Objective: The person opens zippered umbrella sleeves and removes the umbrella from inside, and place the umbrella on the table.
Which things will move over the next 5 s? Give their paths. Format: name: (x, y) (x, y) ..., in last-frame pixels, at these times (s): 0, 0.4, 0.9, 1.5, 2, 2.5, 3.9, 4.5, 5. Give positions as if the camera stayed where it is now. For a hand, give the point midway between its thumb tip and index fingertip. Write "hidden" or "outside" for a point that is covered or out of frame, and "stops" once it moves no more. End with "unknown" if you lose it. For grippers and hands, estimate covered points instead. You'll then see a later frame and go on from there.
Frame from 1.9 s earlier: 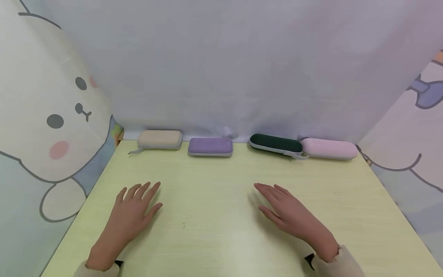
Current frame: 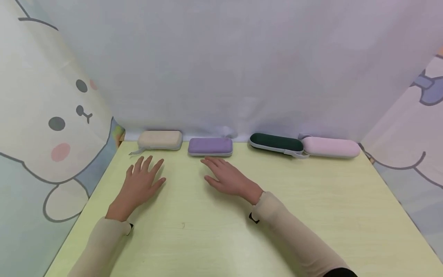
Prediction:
beige zippered umbrella case: (161, 140) (161, 140) (161, 140) (161, 140) (161, 139) (161, 139) (168, 153) (172, 162) (180, 168)
left hand: (159, 173) (162, 163) (166, 152) (168, 145) (168, 141) (165, 139) (164, 155) (167, 163) (176, 171)
right hand: (202, 170) (194, 163) (187, 153) (189, 144) (188, 145) (180, 143) (177, 154) (181, 163) (189, 171)

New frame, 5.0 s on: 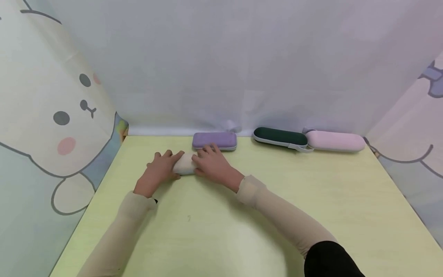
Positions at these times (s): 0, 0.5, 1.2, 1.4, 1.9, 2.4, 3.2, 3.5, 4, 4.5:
beige zippered umbrella case: (184, 163) (196, 170) (219, 178) (226, 180) (231, 181) (230, 180) (230, 183) (226, 183) stops
left hand: (180, 166) (191, 172) (213, 181) (220, 183) (227, 184) (227, 183) (226, 179) (218, 174) stops
right hand: (194, 166) (206, 173) (229, 183) (236, 186) (244, 187) (241, 183) (235, 187) (224, 181) (222, 174) (230, 184)

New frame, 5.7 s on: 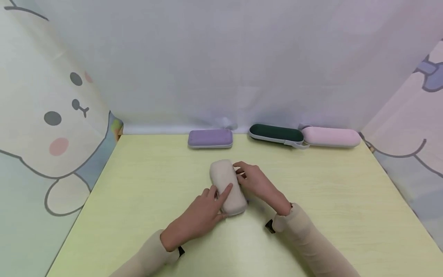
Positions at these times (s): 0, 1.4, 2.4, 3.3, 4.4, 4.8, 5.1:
beige zippered umbrella case: (228, 187) (226, 199) stops
left hand: (229, 203) (221, 200) stops
right hand: (235, 172) (241, 194) (243, 184) (244, 190) (249, 182) (243, 184) (246, 186)

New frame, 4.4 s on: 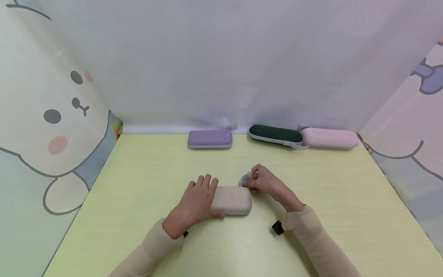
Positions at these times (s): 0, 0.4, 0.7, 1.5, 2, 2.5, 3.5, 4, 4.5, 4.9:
left hand: (218, 203) (218, 203) (218, 202) (226, 204) stops
right hand: (248, 182) (243, 184) (245, 186) (245, 189) (247, 189) (251, 190) (254, 191) (255, 193) (255, 195) (256, 197)

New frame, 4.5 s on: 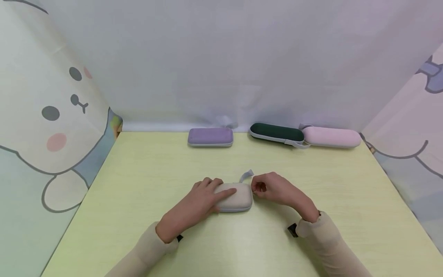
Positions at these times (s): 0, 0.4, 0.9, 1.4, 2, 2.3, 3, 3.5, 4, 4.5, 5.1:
beige zippered umbrella case: (224, 198) (223, 198) (223, 198) (224, 198) (224, 198) (224, 198) (224, 199) (224, 199) (225, 197) (227, 190) (230, 185)
left hand: (227, 204) (227, 204) (227, 204) (227, 205) (227, 205) (227, 205) (228, 206) (228, 205) (229, 203) (232, 192) (234, 188)
right hand: (256, 195) (256, 197) (257, 200) (258, 204) (258, 210) (258, 212) (256, 214) (256, 215) (257, 210) (259, 197) (258, 181)

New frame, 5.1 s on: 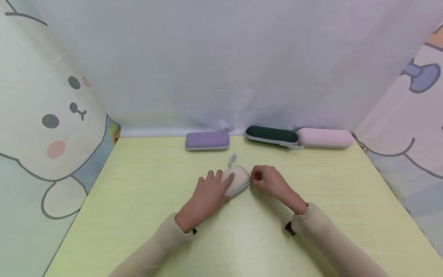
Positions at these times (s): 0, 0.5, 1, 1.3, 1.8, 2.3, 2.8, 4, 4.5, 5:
beige zippered umbrella case: (227, 186) (230, 194) stops
left hand: (231, 189) (229, 197) (233, 219) (237, 218) stops
right hand: (254, 182) (250, 176) (248, 174) (248, 174) (248, 176) (249, 178) unknown

